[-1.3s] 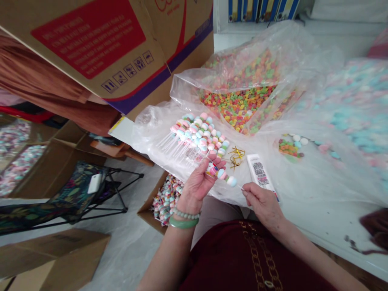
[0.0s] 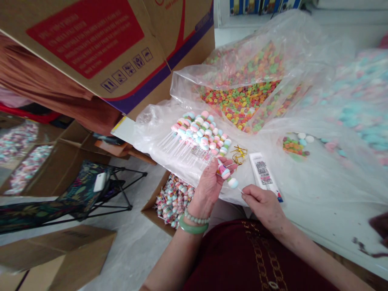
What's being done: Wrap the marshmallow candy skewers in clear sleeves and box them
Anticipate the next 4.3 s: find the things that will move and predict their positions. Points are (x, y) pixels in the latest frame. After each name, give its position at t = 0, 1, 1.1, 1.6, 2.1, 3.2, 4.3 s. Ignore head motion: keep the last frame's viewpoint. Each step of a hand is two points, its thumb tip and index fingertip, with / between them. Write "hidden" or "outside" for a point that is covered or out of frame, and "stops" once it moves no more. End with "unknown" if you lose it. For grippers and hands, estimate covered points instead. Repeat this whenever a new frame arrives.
pastel marshmallow skewer: (225, 173) (225, 176) (226, 175) (228, 175) (226, 174) (228, 173) (236, 174)
clear printed sleeve: (207, 159) (206, 162) (207, 161) (208, 164) (208, 162) (211, 160) (226, 164)
left hand: (216, 158)/(223, 160) (216, 162)/(227, 166) (217, 162)/(228, 168) (219, 163)/(225, 168) (216, 161)/(225, 160) (218, 161)/(218, 158) (237, 169)/(236, 169)
right hand: (243, 195)/(244, 202) (241, 198)/(244, 198) (242, 196)/(245, 196) (250, 189)/(244, 191) (240, 198)/(240, 198) (245, 190)/(243, 192) (251, 196)/(250, 194)

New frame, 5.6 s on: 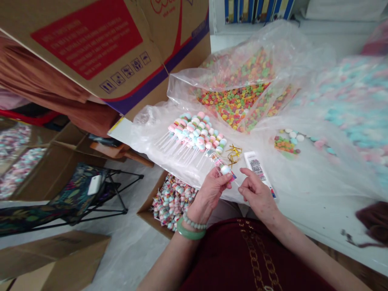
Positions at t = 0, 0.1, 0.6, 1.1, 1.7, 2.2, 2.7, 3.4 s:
pastel marshmallow skewer: (221, 165) (220, 166) (219, 167) (220, 167) (231, 171) (209, 163) (214, 160) (224, 158)
clear printed sleeve: (218, 162) (217, 164) (217, 165) (217, 164) (231, 168) (210, 161) (214, 158) (225, 155)
gold twist tie: hidden hidden hidden hidden hidden hidden (234, 160) (222, 168)
left hand: (233, 174)/(229, 171) (235, 176)/(232, 174) (232, 172)/(235, 174) (234, 169)/(237, 168) (233, 185)/(234, 199) (208, 176)/(209, 184) (213, 171)/(213, 177) (225, 169)/(223, 177)
right hand: (240, 188)/(238, 172) (240, 188)/(238, 170) (240, 184)/(231, 185) (231, 180)/(228, 185) (231, 180)/(231, 171) (239, 161)/(233, 160) (238, 161)/(235, 162) (226, 171)/(221, 171)

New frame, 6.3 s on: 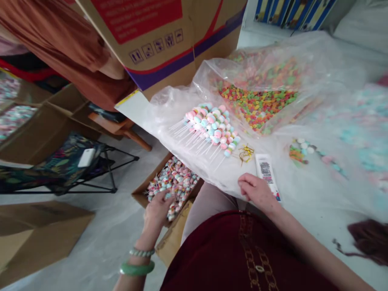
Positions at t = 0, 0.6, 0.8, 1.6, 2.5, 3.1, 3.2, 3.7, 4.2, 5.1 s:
pastel marshmallow skewer: (231, 147) (231, 147) (231, 147) (230, 147) (246, 154) (237, 166) (236, 167) (236, 168) (236, 167) (237, 170)
clear printed sleeve: hidden (271, 174) (277, 177) (212, 177) (206, 155) (206, 144) (205, 146) (214, 150) (217, 150) (216, 148)
right hand: (241, 185)/(240, 190) (281, 175)/(278, 177) (289, 176)/(286, 177) (226, 166)/(225, 167) (259, 176)/(257, 179) (261, 192)/(254, 193) (261, 191)/(254, 192) (252, 185)/(252, 189) (251, 185)/(250, 188) (249, 187)/(249, 192)

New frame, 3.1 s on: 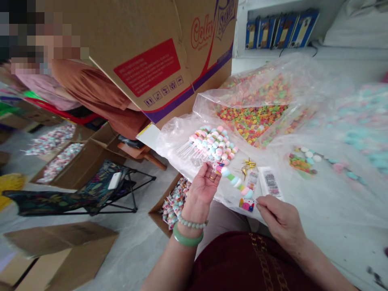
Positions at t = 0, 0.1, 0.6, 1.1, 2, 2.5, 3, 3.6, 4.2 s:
clear printed sleeve: (206, 162) (205, 164) (213, 168) (216, 167) (215, 166) (214, 165) (216, 166) (218, 163) (220, 167)
left hand: (207, 164)/(208, 164) (207, 163)/(209, 164) (217, 167)/(218, 168) (223, 169)/(224, 167) (224, 170)/(224, 166) (223, 171)/(223, 167) (227, 172)/(227, 170) (226, 169)/(225, 166) (233, 174)/(232, 171)
right hand: (259, 207)/(254, 209) (260, 206)/(254, 207) (252, 200)/(253, 204) (249, 200)/(250, 203) (249, 202)/(250, 207) (256, 198)/(259, 202) (250, 202)/(253, 205) (251, 203)/(248, 208) (250, 196)/(251, 198)

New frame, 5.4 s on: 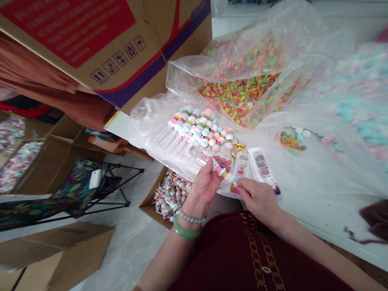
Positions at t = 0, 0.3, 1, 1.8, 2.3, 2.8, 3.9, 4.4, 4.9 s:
pastel marshmallow skewer: (223, 173) (223, 170) (224, 166) (219, 164) (214, 168) (219, 168) (209, 159) (209, 156) (211, 155)
clear printed sleeve: (206, 159) (214, 163) (220, 163) (217, 161) (211, 166) (217, 166) (209, 156) (210, 153) (211, 152)
left hand: (211, 157)/(216, 158) (219, 159)/(228, 163) (222, 158)/(227, 160) (234, 168)/(231, 181) (226, 168)/(233, 174) (232, 176)/(237, 174) (207, 172)/(209, 178) (209, 169)/(212, 174) (211, 168)/(212, 172)
right hand: (240, 188)/(240, 195) (239, 186)/(236, 190) (239, 179)/(239, 186) (240, 184)/(233, 171) (236, 187)/(228, 184) (231, 179)/(232, 186) unknown

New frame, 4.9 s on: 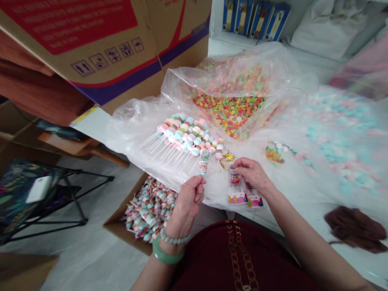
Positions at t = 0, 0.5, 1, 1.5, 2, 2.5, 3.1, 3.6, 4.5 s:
pastel marshmallow skewer: (203, 165) (212, 165) (227, 168) (220, 170) (233, 262) (200, 166) (197, 212) hidden hidden
clear printed sleeve: (204, 162) (213, 163) (229, 165) (222, 166) (233, 262) (200, 166) (196, 213) hidden hidden
clear printed sleeve: (236, 183) (236, 183) (236, 183) (236, 183) (236, 183) (236, 183) (236, 183) (234, 181) (214, 184)
gold twist tie: hidden hidden (221, 182) (209, 180) hidden hidden (204, 208) hidden hidden
left hand: (202, 178)/(203, 183) (209, 178)/(210, 184) (223, 183)/(221, 190) (216, 183)/(214, 195) (213, 236)/(207, 239) (205, 181)/(211, 178) (199, 223)/(204, 216) unknown
right hand: (235, 171)/(234, 170) (281, 156)/(276, 157) (231, 186)/(221, 182) (218, 186)/(220, 174) (217, 239)/(210, 240) (205, 174)/(208, 182) (202, 207)/(207, 210) (230, 193)/(232, 188) (230, 195)/(233, 185)

